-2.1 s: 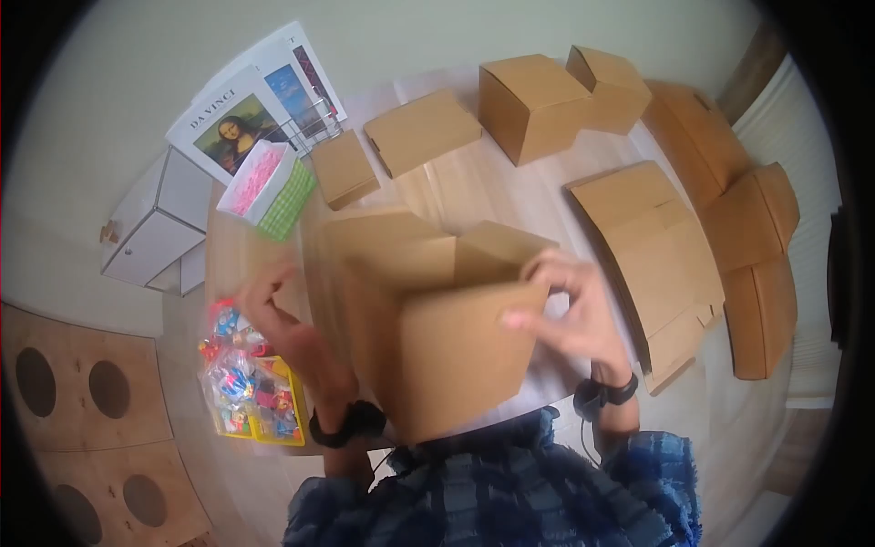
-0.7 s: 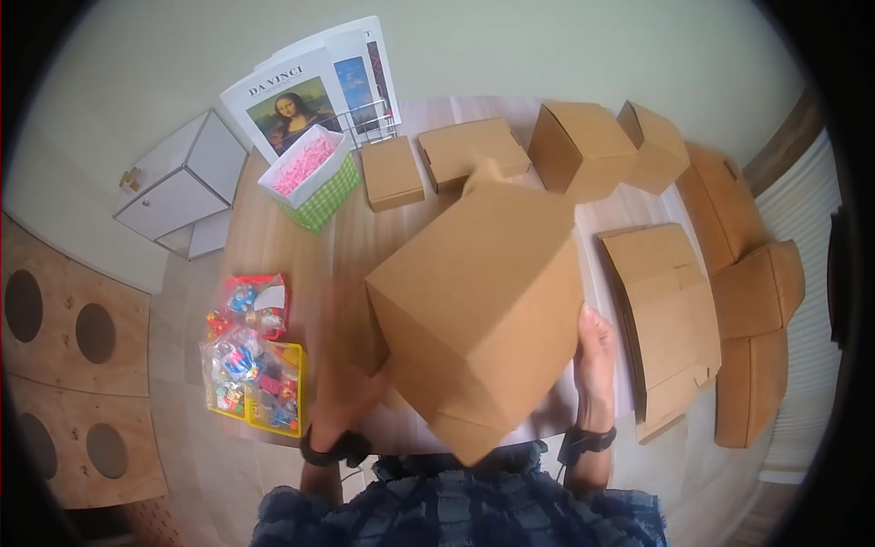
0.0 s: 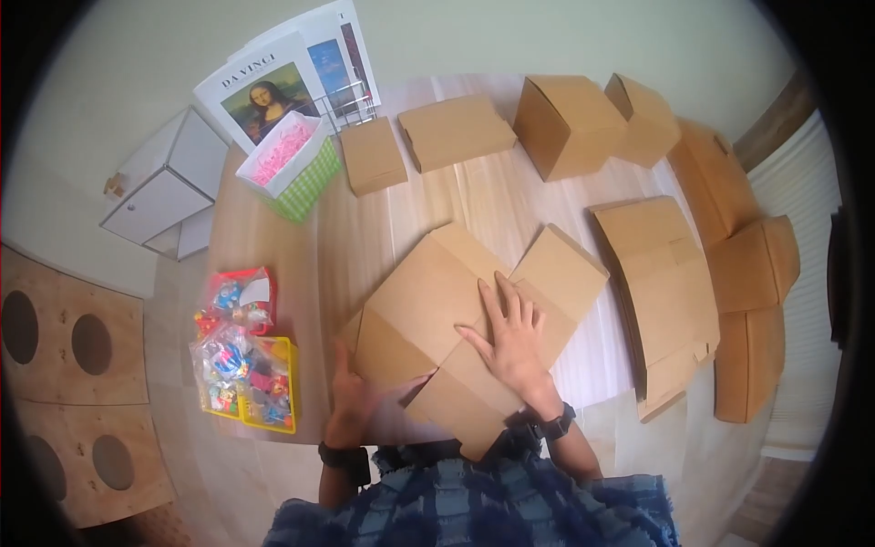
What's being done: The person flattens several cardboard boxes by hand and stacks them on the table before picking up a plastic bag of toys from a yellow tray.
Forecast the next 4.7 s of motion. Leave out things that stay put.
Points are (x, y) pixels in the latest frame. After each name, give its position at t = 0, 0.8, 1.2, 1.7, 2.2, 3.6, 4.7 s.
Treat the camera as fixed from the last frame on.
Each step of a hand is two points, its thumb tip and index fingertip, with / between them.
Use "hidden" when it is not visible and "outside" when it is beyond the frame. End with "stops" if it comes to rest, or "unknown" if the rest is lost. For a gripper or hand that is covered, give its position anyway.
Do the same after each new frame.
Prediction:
brown cardboard box: (458, 328) (478, 360) (505, 363) (652, 295) (667, 303) (669, 287) (669, 287)
brown cube cardboard box: (567, 126) (567, 126) (567, 126) (567, 126) (567, 126) (562, 128) (431, 316)
left hand: (398, 369)/(403, 347) (332, 346)/(344, 321) (411, 281)/(402, 254) (625, 326)/(656, 278) (651, 360)/(677, 336) (523, 255)/(523, 234) (392, 346)/(384, 312)
right hand: (462, 332)/(487, 284) (617, 351)/(613, 294) (604, 413)/(604, 389) (695, 374)/(689, 365) (685, 390)/(681, 381) (557, 129)/(594, 96) (599, 343)/(561, 267)

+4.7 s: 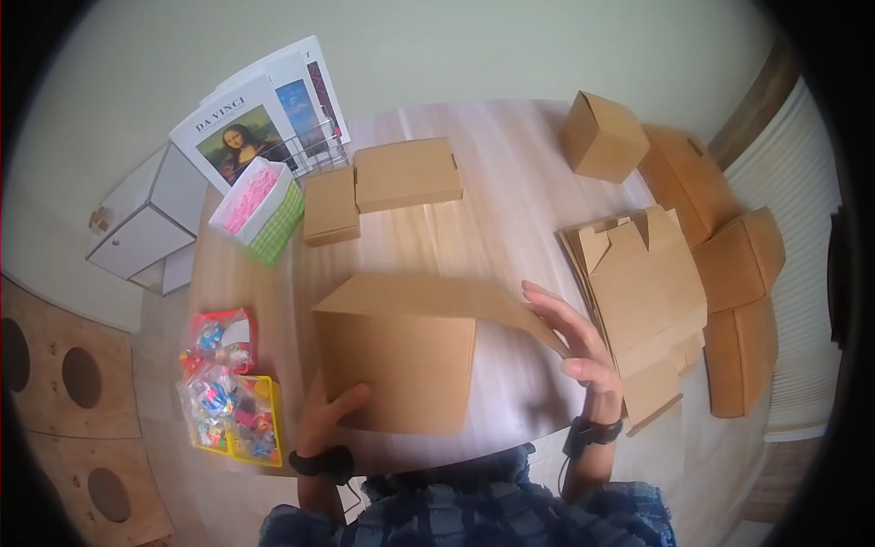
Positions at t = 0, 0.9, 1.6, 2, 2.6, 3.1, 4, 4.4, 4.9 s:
brown cube cardboard box: (403, 353) (435, 354) (455, 355) (477, 375) (428, 369) (430, 342) (382, 342) (450, 356) (424, 359)
left hand: (362, 384)/(355, 352) (337, 395)/(331, 410) (402, 453)/(395, 390) (397, 431)/(401, 388) (363, 412)/(354, 377) (388, 394)/(361, 354) (327, 409)/(329, 401) (382, 379)/(347, 342) (370, 382)/(354, 390)
right hand: (568, 371)/(529, 296) (548, 444)/(534, 351) (550, 417)/(544, 389) (555, 385)/(548, 357) (508, 406)/(502, 409) (459, 368)/(463, 351) (456, 376)/(471, 334) (480, 384)/(477, 355) (541, 379)/(500, 346)

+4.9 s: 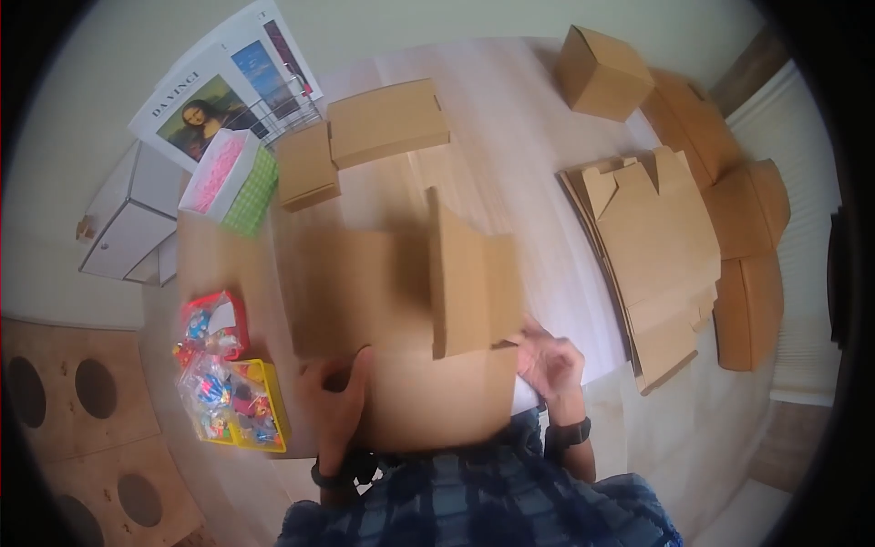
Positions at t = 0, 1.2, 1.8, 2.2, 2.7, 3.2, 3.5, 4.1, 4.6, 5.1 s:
brown cube cardboard box: (417, 328) (676, 251) (664, 241) (669, 239) (656, 250) stops
smaller brown cube cardboard box: (603, 74) (603, 74) (603, 74) (603, 74) (603, 74) (559, 53) (462, 175) (380, 310) (427, 322) (463, 311)
left hand: (362, 356)/(347, 365) (555, 319)/(556, 263) (633, 326)/(666, 298) (625, 317)/(660, 286) (614, 266)/(629, 226) (512, 227)/(501, 187) (418, 239)/(424, 209) (337, 366)/(309, 326) (338, 389)/(302, 397) (409, 443)/(404, 422)
right hand: (550, 343)/(502, 305) (721, 288)/(700, 280) (695, 283)/(682, 279) (695, 311)/(708, 302) (604, 72)/(655, 53) (594, 52)/(616, 40) (545, 281)/(573, 127) (557, 373)/(524, 240) (590, 393)/(547, 292) (528, 340)/(509, 319)

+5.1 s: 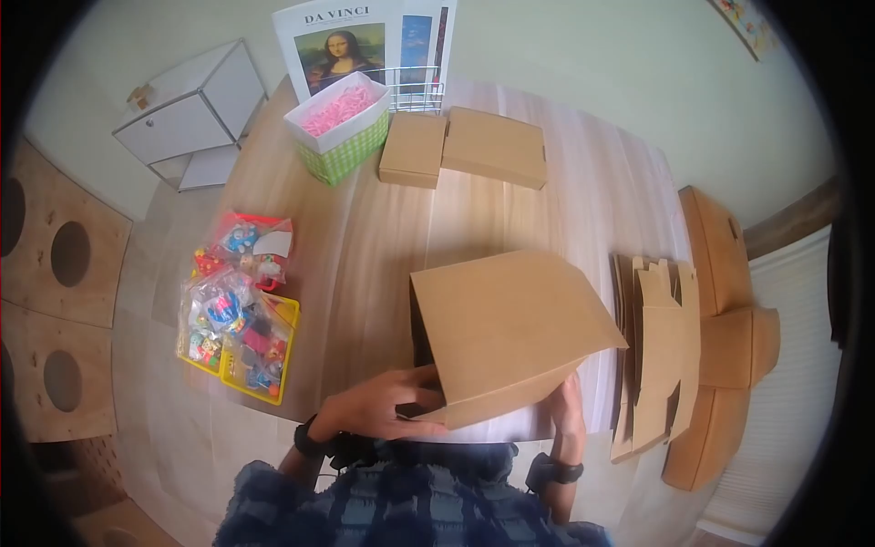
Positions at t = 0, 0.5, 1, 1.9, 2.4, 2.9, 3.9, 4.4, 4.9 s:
smaller brown cube cardboard box: (506, 335) (483, 322) (468, 282) (486, 286) (568, 357) (715, 385) (721, 364) (729, 374) (721, 358)
left hand: (442, 432)/(437, 412) (409, 431)/(406, 378) (417, 349)/(398, 283) (360, 359)/(348, 321) (420, 348)/(417, 304) (685, 319)/(671, 334) (687, 304)/(689, 255) (680, 251)/(681, 243) (684, 287)/(679, 286)
right hand: (560, 376)/(544, 355) (542, 379)/(558, 338) (496, 341)/(510, 320) (543, 423)/(535, 398) (610, 439)/(610, 406) (705, 452)/(715, 414) (700, 451)/(693, 435) (709, 451)/(719, 449) (682, 439)/(688, 427)

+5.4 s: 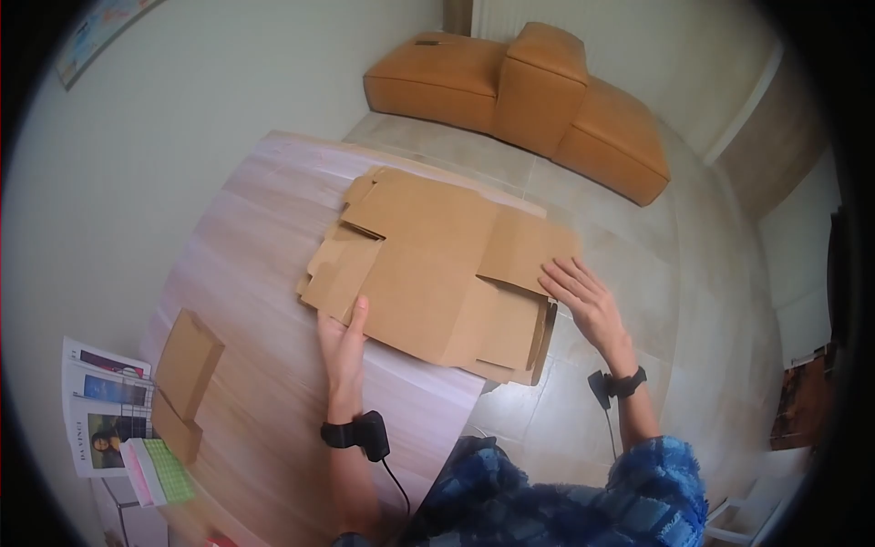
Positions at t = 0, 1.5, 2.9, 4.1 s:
smaller brown cube cardboard box: (431, 267) (381, 276) (329, 378) (329, 378)
shallow cardboard mailer box: (189, 361) (189, 361) (189, 361) (239, 428)
left hand: (361, 294)/(343, 274) (420, 318)/(398, 283) (264, 447)/(246, 436) (232, 483)/(209, 469)
right hand: (568, 297)/(548, 275) (401, 252)/(405, 211) (222, 403)/(182, 374) (266, 448)/(264, 436)

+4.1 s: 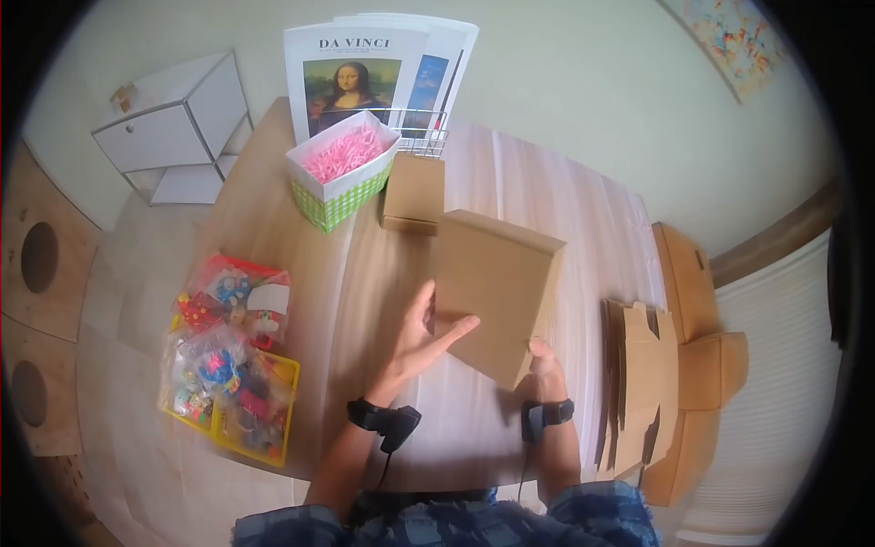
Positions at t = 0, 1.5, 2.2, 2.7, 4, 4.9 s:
shallow cardboard mailer box: (495, 294) (497, 324) (490, 324) (481, 307) (474, 331) (477, 303)
left hand: (475, 319)/(457, 278) (557, 433)/(553, 359) (523, 381)/(520, 332) (470, 364)/(470, 324) (398, 344)/(418, 337) (392, 329)/(353, 295)
right hand: (527, 343)/(495, 322) (531, 341)/(505, 328) (515, 354)/(490, 341) (518, 351)/(502, 333) (559, 338)/(544, 317) (515, 348)/(506, 343)

